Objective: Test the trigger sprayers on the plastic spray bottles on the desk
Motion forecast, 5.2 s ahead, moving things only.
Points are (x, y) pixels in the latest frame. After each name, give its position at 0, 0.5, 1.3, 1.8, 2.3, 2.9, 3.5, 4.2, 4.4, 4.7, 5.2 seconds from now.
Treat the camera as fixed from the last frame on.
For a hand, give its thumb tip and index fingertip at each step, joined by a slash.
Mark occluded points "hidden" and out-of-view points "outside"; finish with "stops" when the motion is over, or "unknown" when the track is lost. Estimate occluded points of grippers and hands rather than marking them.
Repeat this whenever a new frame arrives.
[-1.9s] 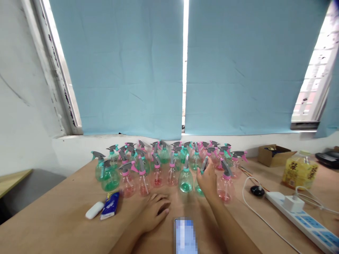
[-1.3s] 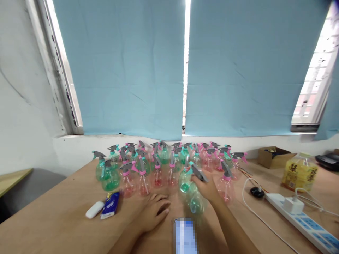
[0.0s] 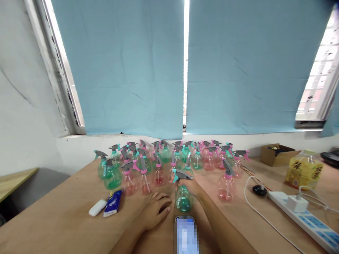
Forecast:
green spray bottle with teal trigger: (183, 195) (183, 195) (182, 195) (203, 190) (203, 178) stops
pink spray bottle with grey head: (227, 185) (227, 185) (227, 185) (227, 185) (227, 185) (226, 184) (195, 192) (180, 193) stops
right hand: (180, 185)/(175, 182) (179, 185)/(175, 183) (179, 184)/(174, 183) (201, 175)/(201, 171) (200, 170)/(208, 160) (220, 159)/(225, 151) (196, 177)/(197, 181) (176, 182)/(169, 176) (176, 182)/(172, 182) (176, 183)/(168, 178) (176, 184)/(171, 180)

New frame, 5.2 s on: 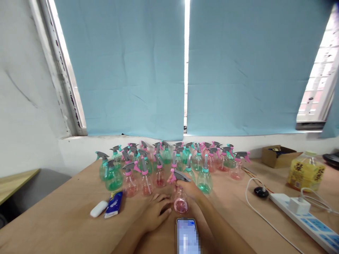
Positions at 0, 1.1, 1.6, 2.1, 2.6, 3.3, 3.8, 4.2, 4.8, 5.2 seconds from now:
pink spray bottle with grey head: (181, 195) (181, 196) (180, 197) (209, 200) (227, 184) stops
pink spray bottle with grey head: (131, 182) (131, 182) (131, 182) (131, 182) (131, 182) (132, 189) (146, 191) (160, 190) (181, 195) (183, 196)
left hand: (170, 211)/(174, 203) (170, 211)/(174, 203) (169, 209)/(173, 202) (139, 184)/(127, 177) (135, 181)/(121, 175) (139, 189)/(134, 186) (148, 189)/(146, 178) unknown
right hand: (177, 185)/(172, 181) (177, 187)/(168, 182) (175, 185)/(170, 179) (206, 185)/(205, 178) (224, 176)/(226, 169) (221, 180)/(225, 170) (199, 189)/(195, 182) (160, 198)/(164, 172) (177, 184)/(174, 180) (180, 188)/(176, 184)

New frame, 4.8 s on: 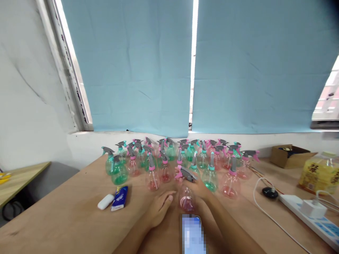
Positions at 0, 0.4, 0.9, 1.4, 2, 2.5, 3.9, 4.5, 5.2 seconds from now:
pink spray bottle with grey head: (186, 192) (189, 193) (191, 193) (190, 193) (191, 194) (191, 195) (157, 194) (143, 180) (144, 179)
pink spray bottle with grey head: (153, 176) (153, 176) (153, 176) (153, 176) (153, 176) (153, 176) (152, 171) (186, 179) (187, 189)
left hand: (171, 197)/(176, 193) (173, 199)/(176, 201) (173, 202)/(174, 206) (174, 202)/(175, 207) (174, 203)/(176, 207) (174, 203)/(176, 207) (159, 197)/(155, 180) (149, 179)/(138, 171) unknown
right hand: (181, 181)/(179, 177) (185, 184)/(180, 181) (186, 184)/(183, 183) (186, 184)/(183, 183) (185, 184)/(183, 183) (184, 182)/(183, 182) (152, 159)/(146, 160) (182, 162)/(184, 151) (183, 178)/(175, 172)

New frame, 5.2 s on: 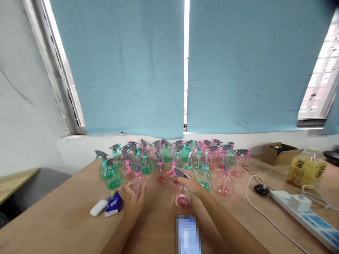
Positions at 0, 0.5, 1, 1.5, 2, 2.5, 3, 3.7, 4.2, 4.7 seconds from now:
pink spray bottle with grey head: (182, 190) (185, 194) (185, 195) (184, 194) (184, 194) (183, 193) (165, 190) (153, 185) (149, 182) (149, 181)
darker pink spray bottle with grey head: (160, 171) (160, 171) (160, 171) (160, 171) (160, 171) (160, 171) (160, 171) (160, 171) (158, 169) (169, 177)
right hand: (178, 180)/(170, 174) (182, 185)/(176, 184) (182, 185)/(175, 185) (182, 185)/(174, 184) (182, 185)/(173, 183) (178, 182)/(172, 175) (168, 187)/(166, 177) (168, 171)/(161, 163) (159, 165)/(154, 162) (174, 167)/(177, 159)

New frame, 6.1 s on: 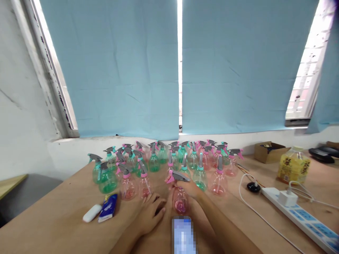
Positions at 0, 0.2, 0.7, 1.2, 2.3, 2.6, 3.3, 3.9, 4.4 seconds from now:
darker pink spray bottle with grey head: (180, 195) (180, 196) (180, 196) (180, 195) (175, 192) (170, 190) (159, 181) stops
left hand: (163, 210)/(167, 204) (164, 209)/(167, 204) (164, 209)/(167, 204) (164, 210)/(167, 204) (165, 209)/(167, 204) (164, 207)/(163, 208) (160, 205)/(163, 192) stops
right hand: (177, 186)/(169, 182) (177, 186)/(173, 186) (177, 186)/(173, 186) (177, 186)/(172, 185) (175, 185)/(172, 173) (173, 187)/(166, 178) (167, 192)/(165, 177) (165, 173)/(166, 162) (168, 163)/(166, 150)

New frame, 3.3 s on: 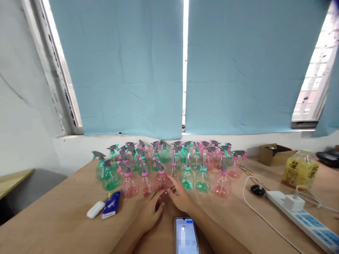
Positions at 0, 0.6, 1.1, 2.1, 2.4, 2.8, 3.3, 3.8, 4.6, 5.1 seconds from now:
pale pink spray bottle with grey head: (173, 169) (172, 169) (171, 161) (184, 190) (190, 195) (197, 198) (198, 196) (194, 195) stops
left hand: (162, 203)/(165, 191) (163, 206)/(163, 190) (163, 206)/(163, 190) (164, 205)/(166, 193) (164, 205)/(167, 196) (165, 205)/(167, 196) (165, 205)/(168, 200) stops
right hand: (170, 191)/(167, 176) (167, 172)/(168, 161) (171, 162)/(169, 148) (181, 187)/(184, 187) (182, 181)/(185, 176) (187, 184)/(184, 179) (185, 185)/(183, 185) (180, 186)/(178, 185) (180, 186)/(180, 186) (183, 183)/(181, 182)

